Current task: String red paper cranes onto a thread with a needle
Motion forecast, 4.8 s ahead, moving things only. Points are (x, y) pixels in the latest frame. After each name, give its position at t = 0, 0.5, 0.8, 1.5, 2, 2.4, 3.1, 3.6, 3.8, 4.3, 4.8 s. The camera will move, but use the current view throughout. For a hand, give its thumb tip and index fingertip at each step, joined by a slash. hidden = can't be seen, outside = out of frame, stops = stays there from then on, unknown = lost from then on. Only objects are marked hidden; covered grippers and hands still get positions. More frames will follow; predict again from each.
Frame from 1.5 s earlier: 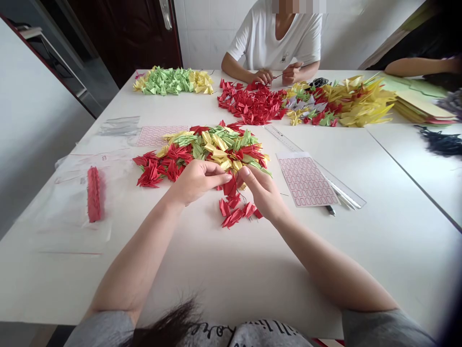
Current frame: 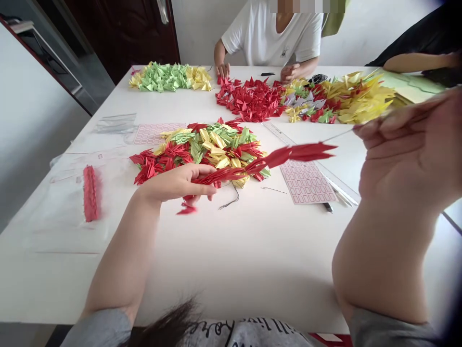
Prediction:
string of red paper cranes: (249, 169) (221, 184) (225, 187) (230, 201) (231, 200) (232, 200) (231, 194) (227, 193) (226, 192) (232, 193) (234, 196)
left hand: (221, 196)/(222, 186) (195, 184)/(186, 192) (195, 182)/(191, 181) (224, 162)/(223, 179) (224, 180)/(221, 180) (225, 185)/(221, 184) (214, 191)/(214, 192) (215, 192)/(214, 194) (216, 191)/(215, 194) (211, 188)/(213, 190) (213, 193)/(214, 182)
right hand: (451, 93)/(397, 112) (323, 148)/(319, 154) (322, 171)/(325, 177) (214, 187)/(219, 193) (221, 179)/(226, 191) (224, 177)/(225, 183) (224, 191)/(219, 194) (223, 195)/(217, 200) (221, 196)/(216, 203) (223, 191)/(224, 183) (222, 190)/(226, 187)

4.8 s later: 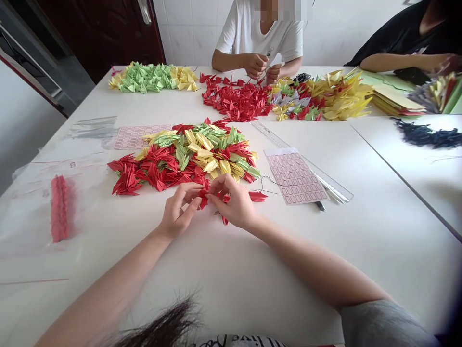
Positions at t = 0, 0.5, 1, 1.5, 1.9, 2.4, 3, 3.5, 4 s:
thin metal needle: (269, 192) hidden hidden hidden (249, 171) (196, 233) (196, 223) (197, 219) (212, 193)
left hand: (200, 200)/(200, 188) (201, 196)/(204, 187) (203, 194)/(202, 184) (202, 196)/(201, 189) (204, 197)/(201, 190) (203, 195)/(197, 193) (201, 201)/(203, 199) (201, 202)/(204, 201) (204, 203)/(208, 202)
right hand: (209, 195)/(214, 192) (250, 175)/(246, 178) (268, 192)/(264, 194) (260, 185)/(254, 186) (252, 168)/(248, 170) (201, 228)/(199, 231) (203, 224)/(198, 230) (205, 221)/(198, 229) (223, 186)/(217, 185)

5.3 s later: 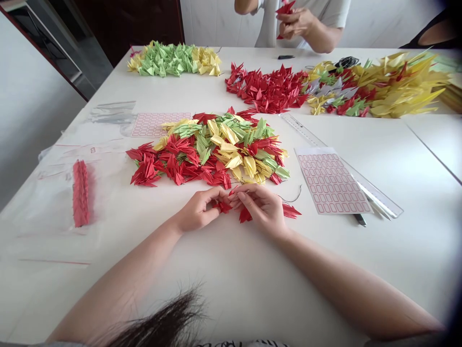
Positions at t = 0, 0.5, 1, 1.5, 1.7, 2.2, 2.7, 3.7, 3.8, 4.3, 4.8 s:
string of red paper cranes: (245, 209) (246, 207) (249, 206) (244, 204) (241, 196) (243, 205) (245, 207) stops
left hand: (218, 212)/(232, 205) (225, 205)/(225, 198) (223, 204)/(222, 197) (222, 199)/(219, 193) (222, 199)/(218, 193) (227, 197)/(219, 188) (228, 201)/(222, 189) (220, 196)/(222, 182) (220, 195)/(221, 181) (226, 193)/(222, 193) (228, 197)/(223, 199)
right hand: (240, 193)/(234, 193) (250, 201)/(240, 197) (243, 197)/(238, 196) (245, 204)/(229, 199) (243, 208)/(228, 204) (242, 201)/(225, 199) (244, 200)/(230, 197) (241, 199)/(228, 197) (241, 200)/(228, 198) (249, 197)/(235, 192) (247, 199)/(231, 196)

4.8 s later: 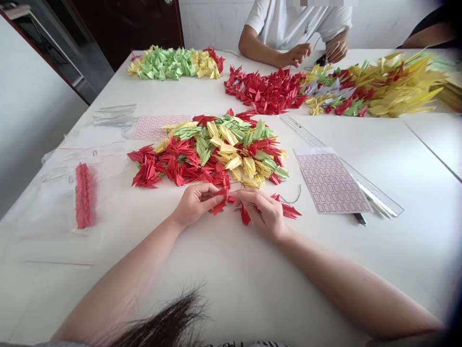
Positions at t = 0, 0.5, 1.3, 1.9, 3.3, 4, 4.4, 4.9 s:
left hand: (228, 198)/(223, 200) (225, 194)/(222, 200) (225, 195)/(227, 192) (225, 195)/(228, 190) (223, 189)/(219, 194) (230, 203)/(225, 206) stops
right hand: (246, 199)/(231, 196) (237, 199)/(228, 196) (237, 202)/(225, 194) (237, 203)/(224, 193) (237, 204)/(223, 193) (244, 197)/(240, 199) (243, 193)/(236, 195) (245, 193)/(236, 194)

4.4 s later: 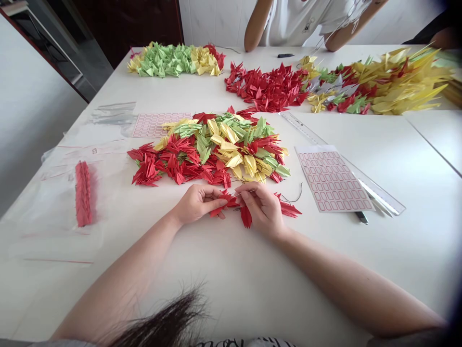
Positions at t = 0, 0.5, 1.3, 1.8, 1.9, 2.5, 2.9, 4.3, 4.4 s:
string of red paper cranes: (246, 210) (246, 210) (245, 209) (246, 207) (246, 207) (248, 206) (248, 205) (246, 201) (246, 201)
left hand: (231, 202)/(226, 205) (232, 203)/(227, 205) (226, 194)/(226, 199) (224, 193)/(222, 199) (223, 192)/(221, 198) (221, 192)/(222, 200) (227, 197)/(226, 202) (215, 191)/(212, 184) (217, 190)/(214, 184)
right hand: (244, 191)/(237, 193) (245, 191)/(236, 192) (244, 194)/(231, 194) (242, 193)/(237, 191) (242, 192)/(239, 191) (239, 193)/(235, 194) (237, 197)/(235, 201) stops

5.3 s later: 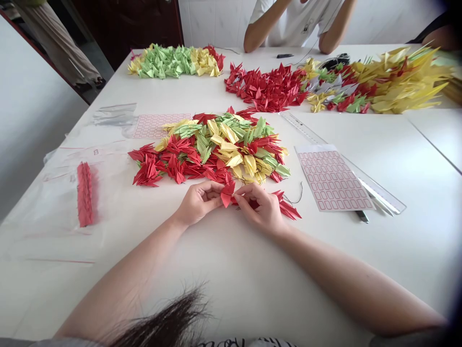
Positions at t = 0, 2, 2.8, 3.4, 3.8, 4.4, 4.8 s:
thin metal needle: hidden hidden hidden hidden (257, 185) (292, 172) (224, 226)
left hand: (232, 203)/(229, 193) (220, 186)/(216, 177) (222, 194)/(224, 175) (229, 191)/(224, 196) (227, 189)/(220, 190) (227, 191)/(223, 186) (223, 188)/(217, 172)

